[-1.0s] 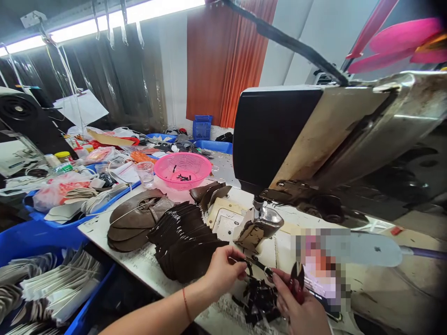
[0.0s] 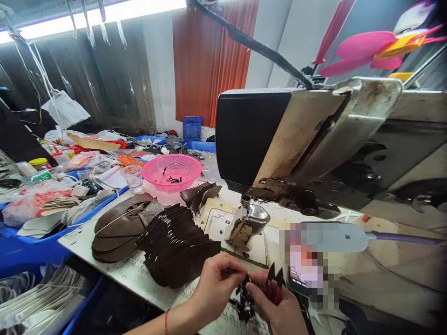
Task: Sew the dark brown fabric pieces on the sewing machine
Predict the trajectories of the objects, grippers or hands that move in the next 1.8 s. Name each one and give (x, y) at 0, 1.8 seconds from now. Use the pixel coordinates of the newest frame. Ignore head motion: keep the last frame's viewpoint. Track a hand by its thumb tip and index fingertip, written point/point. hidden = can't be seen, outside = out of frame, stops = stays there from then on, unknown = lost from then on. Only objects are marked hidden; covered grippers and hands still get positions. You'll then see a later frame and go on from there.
dark brown fabric piece: (190, 263) (206, 284)
left hand: (247, 276)/(247, 273) (220, 255)/(219, 245)

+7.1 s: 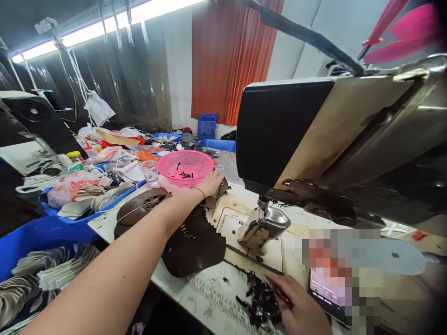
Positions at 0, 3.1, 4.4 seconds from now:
red-handled thread snips: (281, 294) (299, 290) (295, 258)
dark brown fabric piece: (197, 251) (232, 301) (232, 273)
left hand: (224, 185)/(223, 178) (255, 284)/(250, 278) (257, 257)/(254, 248)
right hand: (279, 291)/(263, 277) (267, 282)/(268, 290) (265, 256)/(270, 247)

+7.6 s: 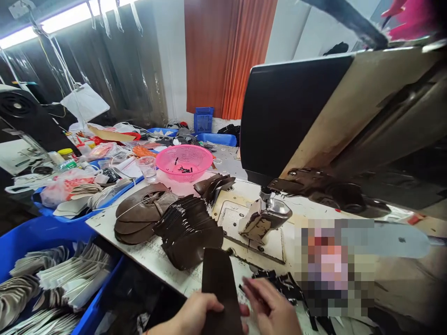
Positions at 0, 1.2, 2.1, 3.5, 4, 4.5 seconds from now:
red-handled thread snips: hidden (276, 291) (287, 287) (292, 293) (289, 290) (289, 280)
dark brown fabric piece: (221, 293) (230, 265) (228, 275) (228, 262) (229, 261) (233, 255)
small black strap with metal ring: hidden (245, 274) (252, 278) (260, 284) (258, 281) (259, 273)
left hand: (221, 307)/(233, 299) (256, 286)/(245, 267) (243, 270)/(242, 264) (255, 284)/(243, 257) (253, 284)/(243, 263) (251, 275)/(245, 258)
right hand: (255, 288)/(240, 275) (250, 280)/(248, 279) (259, 278)/(260, 280) (263, 280)/(264, 279) (263, 278)/(263, 279) (260, 273)/(262, 271)

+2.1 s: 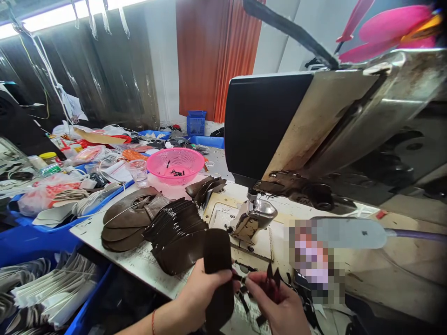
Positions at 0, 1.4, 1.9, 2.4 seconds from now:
dark brown fabric piece: (218, 277) (217, 264) (219, 263) (223, 256)
small black strap with metal ring: (241, 278) (249, 283) (247, 281) (248, 273)
left hand: (232, 271)/(232, 265) (243, 284)/(233, 258) (241, 284)/(232, 264) (240, 275)/(234, 259)
right hand: (247, 278)/(249, 280) (252, 280)/(253, 279) (251, 277)/(252, 278) (249, 273)/(252, 271)

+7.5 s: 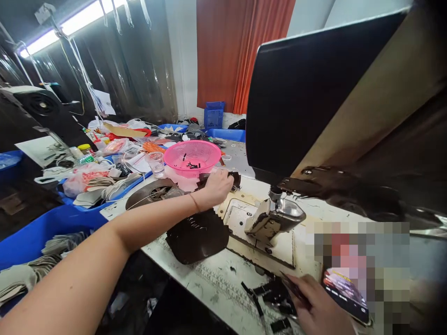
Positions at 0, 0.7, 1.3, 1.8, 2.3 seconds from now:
red-handled thread snips: (296, 291) (281, 307) hidden hidden (310, 304)
small black strap with metal ring: hidden (254, 297) (255, 297) (269, 295) (282, 294)
left hand: (227, 191)/(230, 189) (250, 294)/(257, 290) (245, 293)/(253, 297) (206, 239)/(211, 232) unknown
right hand: (290, 290)/(277, 277) (256, 301)/(251, 286) unknown

